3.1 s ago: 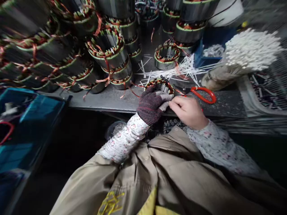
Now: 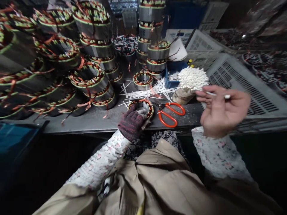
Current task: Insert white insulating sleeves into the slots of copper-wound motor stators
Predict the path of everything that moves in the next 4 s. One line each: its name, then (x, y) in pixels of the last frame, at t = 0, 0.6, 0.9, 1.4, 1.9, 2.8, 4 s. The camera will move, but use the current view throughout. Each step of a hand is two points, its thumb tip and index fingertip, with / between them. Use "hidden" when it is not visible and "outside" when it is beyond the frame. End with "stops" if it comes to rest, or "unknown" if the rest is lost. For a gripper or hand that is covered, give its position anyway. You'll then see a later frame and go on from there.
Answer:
white insulating sleeve: (217, 95) (158, 123) (154, 116) (152, 118) (155, 117) (149, 107) (143, 88)
left hand: (149, 120)/(148, 117) (151, 119)/(146, 103) (148, 116)/(150, 111) (149, 117)/(151, 113) (149, 117)/(150, 113) (141, 118)/(145, 114) (155, 124)/(149, 117)
right hand: (215, 95)/(214, 97) (163, 128)/(162, 132) (154, 116)/(150, 118) (153, 117)/(152, 121) (153, 117)/(156, 124) (155, 120)/(152, 119) unknown

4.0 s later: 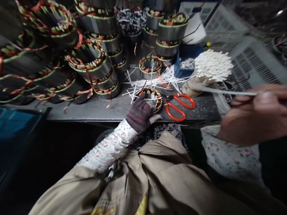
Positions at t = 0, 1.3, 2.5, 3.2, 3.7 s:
white insulating sleeve: hidden (165, 122) (160, 116) (164, 117) (168, 128)
left hand: (162, 118)/(155, 110) (155, 114)/(157, 99) stops

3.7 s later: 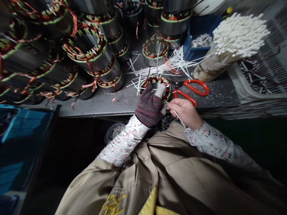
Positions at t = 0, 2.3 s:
white insulating sleeve: (178, 118) (201, 159)
left hand: (165, 104)/(167, 86) (168, 101)/(168, 80)
right hand: (167, 105)/(169, 110) (211, 100)/(211, 92)

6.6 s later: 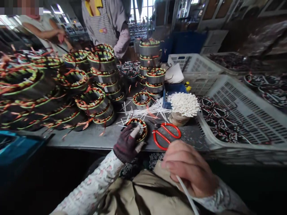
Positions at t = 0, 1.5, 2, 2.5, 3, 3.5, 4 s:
white insulating sleeve: (186, 192) (148, 149) (145, 140) (145, 140) (147, 146) (143, 143) (143, 145)
left hand: (142, 141)/(140, 127) (139, 140)/(141, 132) (141, 140)/(143, 136) (141, 141)/(144, 136) (141, 140)/(143, 137) (142, 143)/(145, 138) (143, 142)/(139, 141)
right hand: (169, 181)/(161, 170) (140, 140)/(146, 139) (145, 141)/(146, 146) (144, 142)/(148, 147) (155, 140)/(154, 148) (142, 143)/(147, 151) (148, 140)/(154, 150)

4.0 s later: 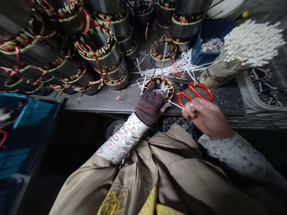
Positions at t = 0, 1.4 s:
copper-wound motor stator: (160, 90) (158, 96)
red-handled scissors: (190, 93) (192, 99)
left hand: (171, 103)/(163, 103) (165, 111)/(157, 103)
right hand: (188, 97)/(192, 110) (189, 100)/(187, 87)

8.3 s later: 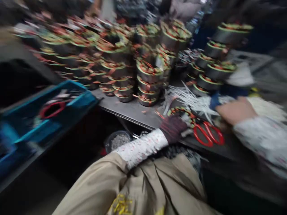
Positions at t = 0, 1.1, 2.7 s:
right hand: (214, 107)/(214, 110) (221, 99)/(240, 111) unknown

